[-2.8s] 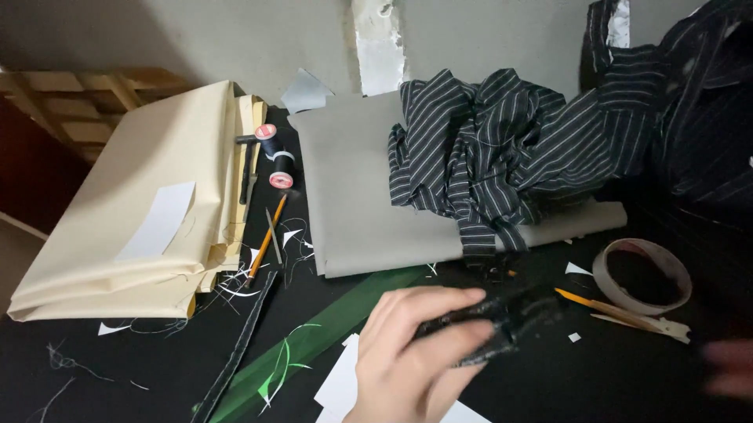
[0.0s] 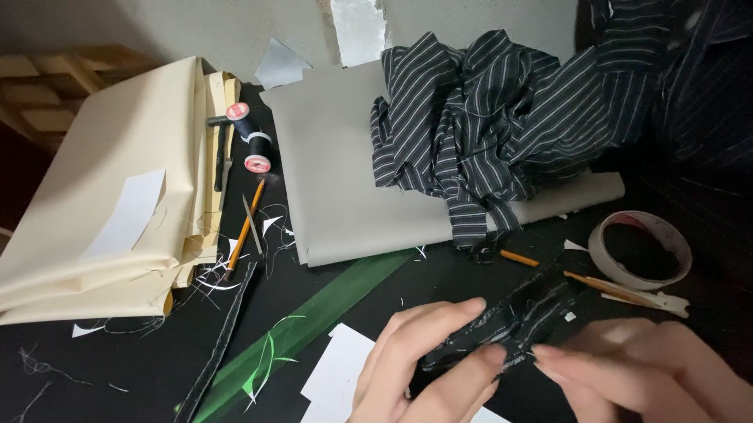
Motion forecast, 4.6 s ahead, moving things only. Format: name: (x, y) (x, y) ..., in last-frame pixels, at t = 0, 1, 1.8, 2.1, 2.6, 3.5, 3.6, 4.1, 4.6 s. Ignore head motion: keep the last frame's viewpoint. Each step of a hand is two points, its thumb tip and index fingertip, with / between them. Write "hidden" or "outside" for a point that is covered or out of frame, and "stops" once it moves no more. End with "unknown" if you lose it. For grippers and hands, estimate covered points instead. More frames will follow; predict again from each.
black pinstriped fabric strip: (508, 329) (520, 333) (513, 333) (517, 336) (522, 334) (510, 320) (506, 319) (528, 339) (531, 363)
left hand: (498, 351)/(499, 332) (511, 355)/(505, 350) (505, 362)/(505, 352) (518, 365)/(501, 320) (512, 364)/(495, 325) (496, 336)/(499, 339) (486, 331)/(495, 342) (515, 356)/(519, 360) (558, 366)/(567, 376)
right hand: (569, 356)/(543, 349) (578, 351)/(589, 329) (588, 338)/(558, 357) (568, 418)/(533, 367) (565, 397)/(541, 360) (595, 408)/(526, 365) (589, 403)/(528, 355) (548, 366)/(567, 352) (560, 349)/(538, 336)

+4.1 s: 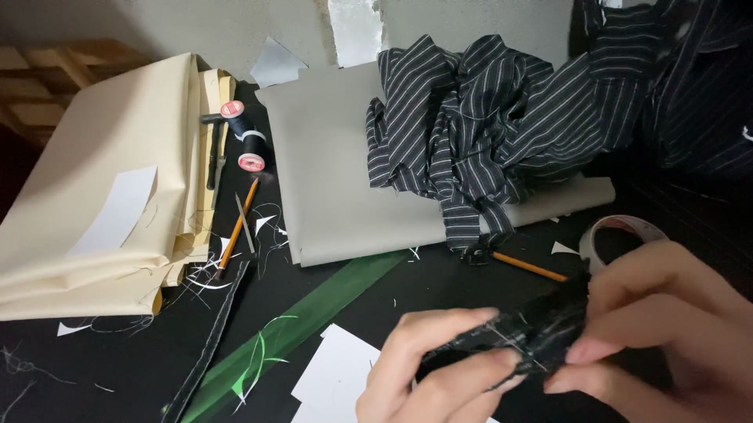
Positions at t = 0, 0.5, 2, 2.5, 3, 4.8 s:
black pinstriped fabric strip: (524, 338) (527, 363) (515, 374) (514, 374) (523, 388) (498, 320)
left hand: (512, 355)/(516, 359) (554, 366)/(563, 375) (478, 375)/(501, 378) (495, 394)/(513, 393) (489, 409)/(519, 415) (529, 366)/(509, 351)
right hand: (543, 366)/(562, 352) (554, 349)/(533, 336) unknown

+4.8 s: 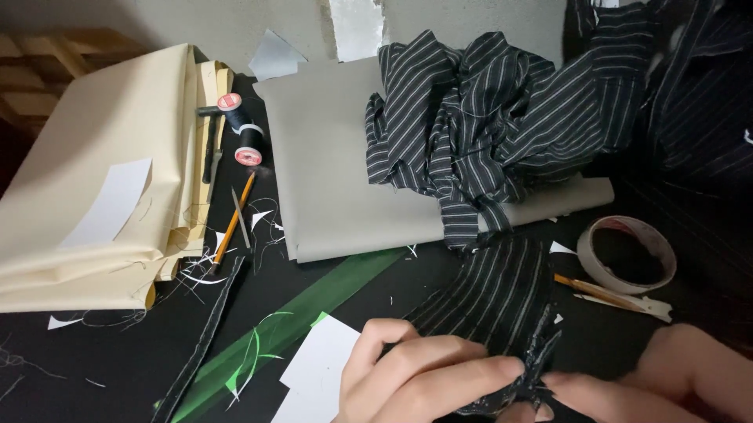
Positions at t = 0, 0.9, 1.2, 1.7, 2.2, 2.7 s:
black pinstriped fabric strip: (506, 323) (521, 332) (517, 328) (512, 323) (533, 335) (514, 347)
metal sewing pin: hidden hidden (543, 397) (539, 403) (556, 413) hidden
left hand: (538, 371)/(517, 355) (527, 373)/(520, 353) (535, 384)/(530, 356) (529, 382)/(535, 362) (532, 371)/(530, 362) (560, 377)/(522, 348)
right hand: (609, 376)/(589, 373) (612, 391)/(604, 380) (625, 397)/(640, 403) (540, 355)/(544, 360) (606, 382)/(596, 395) (582, 383)/(561, 353)

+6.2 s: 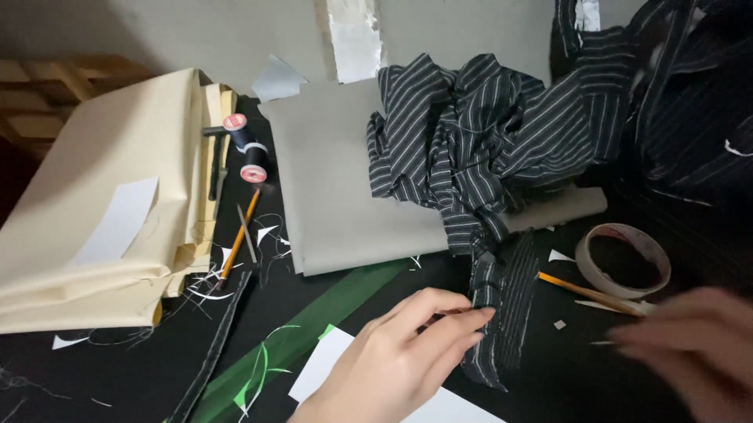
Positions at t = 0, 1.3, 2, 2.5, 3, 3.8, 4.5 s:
black pinstriped fabric strip: (497, 311) (494, 315) (502, 317) (511, 292) (517, 309) (519, 343) (468, 352)
metal sewing pin: hidden hidden (518, 335) (550, 412) hidden hidden hidden
left hand: (467, 334)/(484, 307) (466, 318)/(482, 326) (509, 355)/(497, 315) (533, 358)/(493, 307) (518, 355)/(480, 315) (523, 352)/(494, 327) (489, 387)/(497, 355)

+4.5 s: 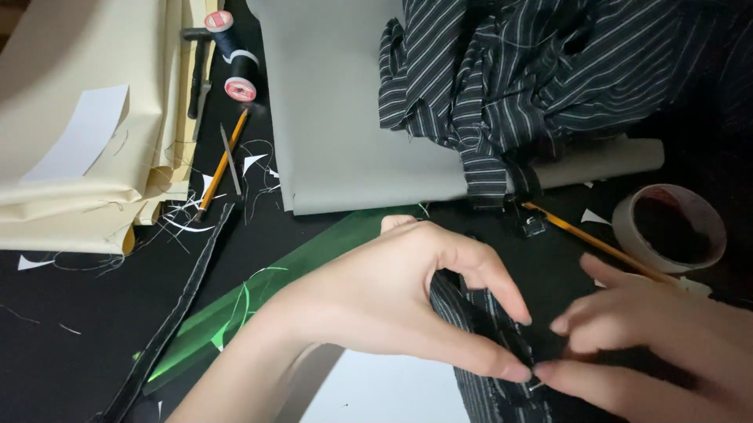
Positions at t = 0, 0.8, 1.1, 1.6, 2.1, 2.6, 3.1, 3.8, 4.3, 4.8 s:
black pinstriped fabric strip: (488, 329) (488, 330) (489, 324) (486, 311) (465, 288) (471, 287) (476, 291) (494, 282) (508, 283) (502, 286)
metal sewing pin: hidden (532, 363) (529, 358) hidden hidden hidden (509, 311) hidden hidden hidden
left hand: (516, 379)/(525, 335) (516, 337)/(519, 295) (517, 334)/(518, 295) (513, 314)/(513, 282) (488, 280)/(491, 254) (497, 276)/(501, 254) (502, 278)/(511, 254) (508, 269)/(508, 223) (501, 297)/(526, 226) (498, 303)/(538, 237)
right hand: (560, 404)/(524, 378) (558, 371)/(520, 358) (553, 377)/(520, 343) (548, 351)/(519, 316) (518, 311)/(499, 293) (520, 327)/(508, 307) (531, 361)/(506, 304) (560, 293)/(532, 283) (577, 285)/(542, 288) (584, 341)/(525, 312)

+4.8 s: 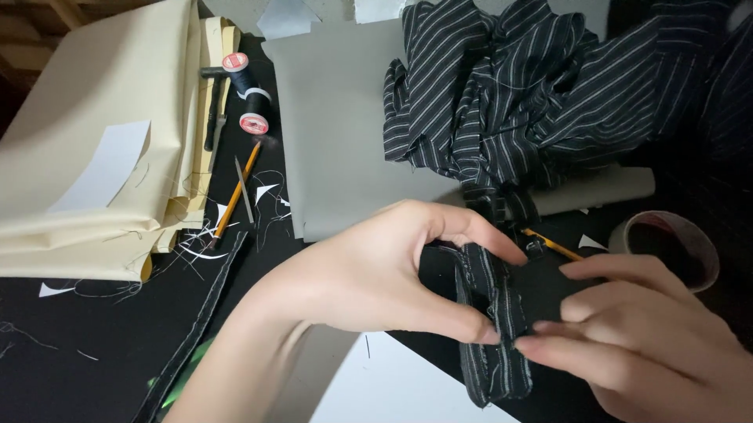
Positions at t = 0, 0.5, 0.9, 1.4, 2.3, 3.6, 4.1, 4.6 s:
black pinstriped fabric strip: (492, 315) (493, 317) (496, 318) (521, 310) (489, 209) (396, 176) (441, 217) (459, 297)
metal sewing pin: hidden hidden (522, 356) (542, 345) hidden hidden hidden hidden
left hand: (487, 332)/(524, 269) (485, 337)/(522, 277) (498, 352)/(530, 276) (522, 344)/(540, 262) (508, 238)/(487, 183) (390, 199)/(364, 160) (427, 241)/(434, 231) (485, 321)/(481, 291)
right hand: (568, 367)/(515, 339) (569, 370)/(509, 339) (575, 360)/(529, 350) (565, 343)/(561, 328) (502, 257)/(521, 257) unknown

